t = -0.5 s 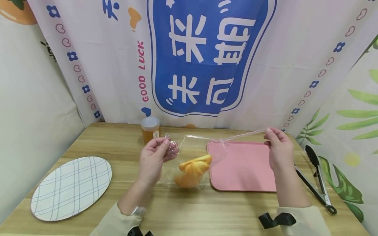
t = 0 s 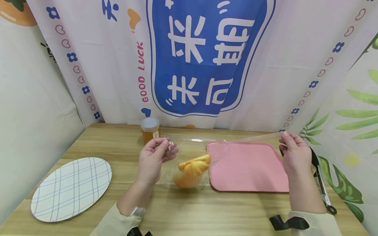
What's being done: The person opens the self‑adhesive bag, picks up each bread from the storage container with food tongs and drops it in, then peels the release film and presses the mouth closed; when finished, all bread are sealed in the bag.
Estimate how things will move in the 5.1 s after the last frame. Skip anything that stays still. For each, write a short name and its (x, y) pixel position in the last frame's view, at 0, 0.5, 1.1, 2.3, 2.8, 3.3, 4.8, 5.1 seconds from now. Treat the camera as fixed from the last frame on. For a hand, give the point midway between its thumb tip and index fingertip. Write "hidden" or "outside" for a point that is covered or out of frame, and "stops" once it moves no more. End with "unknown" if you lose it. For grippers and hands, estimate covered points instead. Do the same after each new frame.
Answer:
thin clear release film strip: (254, 138) (264, 140) (322, 155) hidden hidden (241, 215) stops
left hand: (164, 141) (166, 142) (164, 141) (165, 141) (165, 141) (165, 141) (162, 146) (160, 149)
right hand: (277, 132) (290, 136) (326, 151) (228, 204) (223, 196) (222, 158) (214, 148) (215, 150)

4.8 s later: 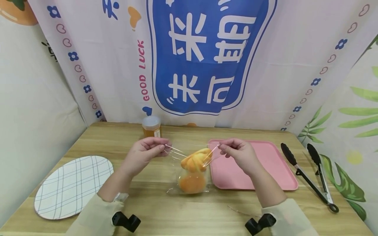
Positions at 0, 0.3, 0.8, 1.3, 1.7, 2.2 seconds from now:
left hand: (163, 145) (161, 148) (161, 148) (165, 148) (167, 147) (177, 151)

